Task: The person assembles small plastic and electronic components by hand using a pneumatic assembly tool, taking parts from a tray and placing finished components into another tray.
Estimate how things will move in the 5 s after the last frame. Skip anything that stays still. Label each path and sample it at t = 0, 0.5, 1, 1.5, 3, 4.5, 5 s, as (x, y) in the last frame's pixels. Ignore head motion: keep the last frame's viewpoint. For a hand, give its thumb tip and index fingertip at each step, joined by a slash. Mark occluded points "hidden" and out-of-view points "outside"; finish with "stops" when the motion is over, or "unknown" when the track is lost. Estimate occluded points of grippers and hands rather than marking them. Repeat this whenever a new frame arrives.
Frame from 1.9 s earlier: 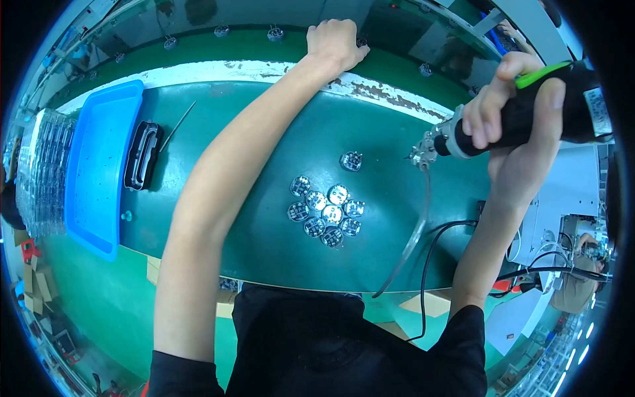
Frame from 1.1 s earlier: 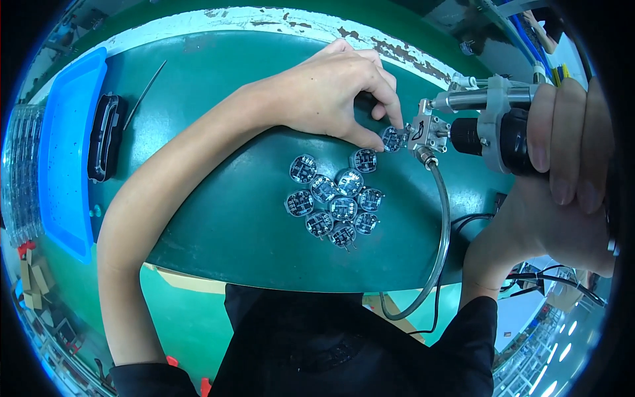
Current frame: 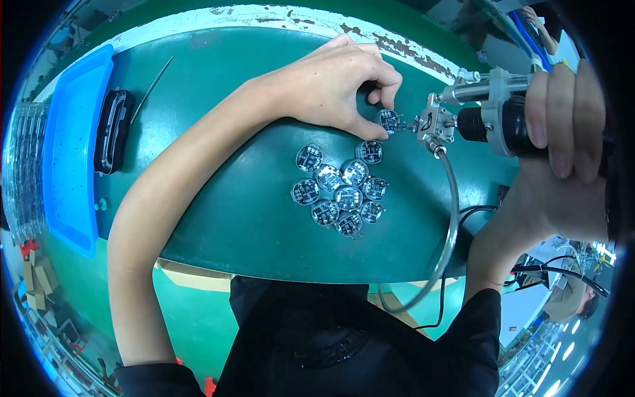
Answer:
black pneumatic screwdriver with green lever: (511, 126) (507, 125) (503, 125) (556, 175) (506, 110) hidden (512, 113)
round silver electronic component: (389, 121) (387, 121) (387, 121) (362, 146) stops
left hand: (371, 131)/(373, 107) (371, 131)/(374, 107) (371, 130)/(374, 107) (356, 129)/(376, 101) (387, 137)/(397, 111) (389, 134)/(403, 116) (389, 134)/(395, 111)

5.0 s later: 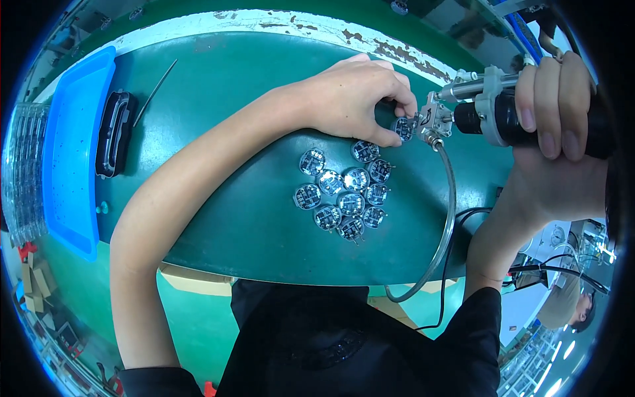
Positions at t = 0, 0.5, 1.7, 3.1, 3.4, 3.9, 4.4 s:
black pneumatic screwdriver with green lever: (511, 118) (499, 111) (507, 136) (568, 139) (585, 142) (578, 146) (514, 95)
round silver electronic component: (404, 128) (405, 128) (402, 127) hidden (341, 125) stops
round silver electronic component: hidden hidden hidden hidden outside (383, 47) (396, 109)
left hand: (390, 138)/(396, 116) (391, 139)/(399, 115) (391, 138)/(401, 117) (374, 121)/(367, 108) (301, 8)/(279, 7) (387, 68)/(385, 51) (378, 130)/(394, 101)

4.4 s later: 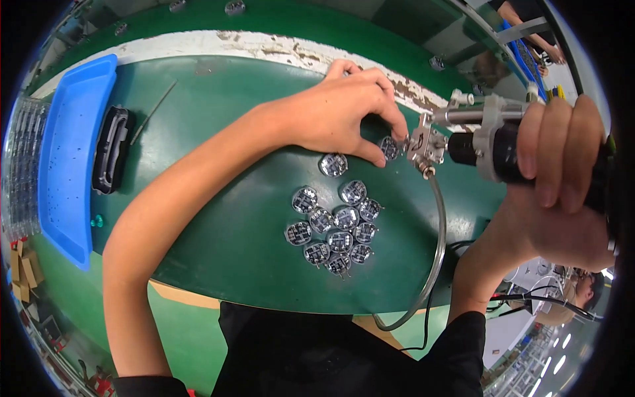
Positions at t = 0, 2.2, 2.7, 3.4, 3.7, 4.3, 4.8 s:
black pneumatic screwdriver with green lever: (508, 151) (522, 154) (503, 151) (561, 193) (565, 162) (515, 155) (497, 144)
round silver electronic component: (390, 148) (386, 143) (374, 152) (351, 170) stops
round silver electronic component: hidden hidden hidden outside (343, 27) (394, 153) (393, 150)

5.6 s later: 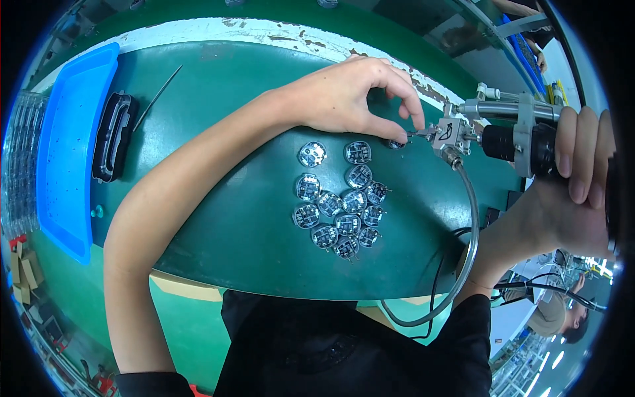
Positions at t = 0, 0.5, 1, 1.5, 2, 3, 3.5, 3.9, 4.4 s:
black pneumatic screwdriver with green lever: (536, 149) (536, 150) (526, 149) (509, 130) (498, 119) (503, 132) (553, 174) (540, 144) (510, 136)
round silver electronic component: (397, 141) (397, 141) (397, 141) (399, 138) (401, 136) (392, 130) (353, 150) stops
round silver electronic component: hidden hidden hidden hidden hidden hidden (343, 15) (349, 17) (395, 140)
left hand: (398, 141)/(413, 125) (400, 137)/(405, 133) (396, 142)/(403, 131) (385, 143)/(391, 121) (386, 142)/(391, 117) (385, 141)/(384, 116) (362, 142)/(380, 103) (358, 25)/(333, 9) (376, 145)/(387, 122)

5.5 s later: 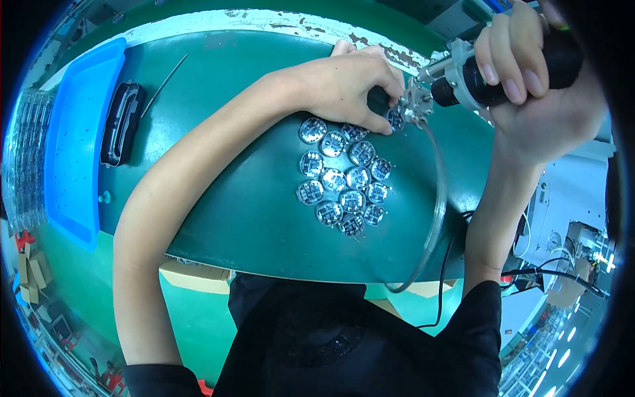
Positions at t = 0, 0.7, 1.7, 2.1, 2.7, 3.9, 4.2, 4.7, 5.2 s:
black pneumatic screwdriver with green lever: (486, 79) (499, 107) (536, 136) (536, 108) (518, 107) (487, 85) (489, 77) (507, 110) (497, 105)
round silver electronic component: (395, 119) (389, 115) (371, 118) (369, 139) stops
round silver electronic component: hidden hidden hidden outside (404, 117) (394, 112) (399, 115) (392, 109) (385, 109)
left hand: (379, 127)/(386, 103) (377, 128)/(387, 106) (359, 121)/(377, 97) outside (383, 128)/(391, 104) stops

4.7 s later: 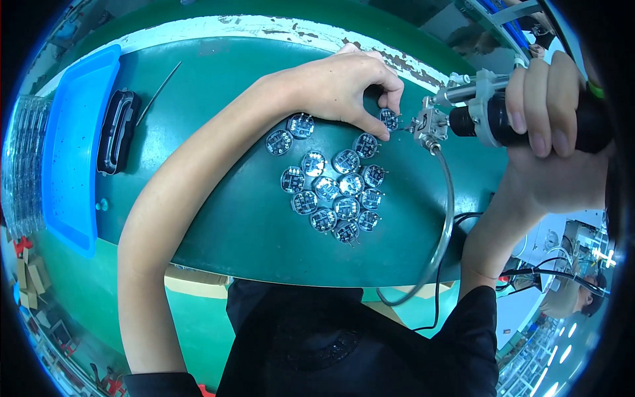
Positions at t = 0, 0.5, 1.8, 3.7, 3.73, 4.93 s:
black pneumatic screwdriver with green lever: (503, 119) (494, 113) hidden (553, 46) (556, 46) hidden
round silver electronic component: (389, 119) (384, 120) (378, 136) stops
round silver electronic component: hidden hidden outside (378, 116) (382, 116) (372, 114)
left hand: (378, 135)/(382, 110) (379, 136)/(384, 111) (327, 10)/(308, 0) (374, 142)/(378, 112) (372, 142)/(378, 112) (360, 135)/(373, 110)

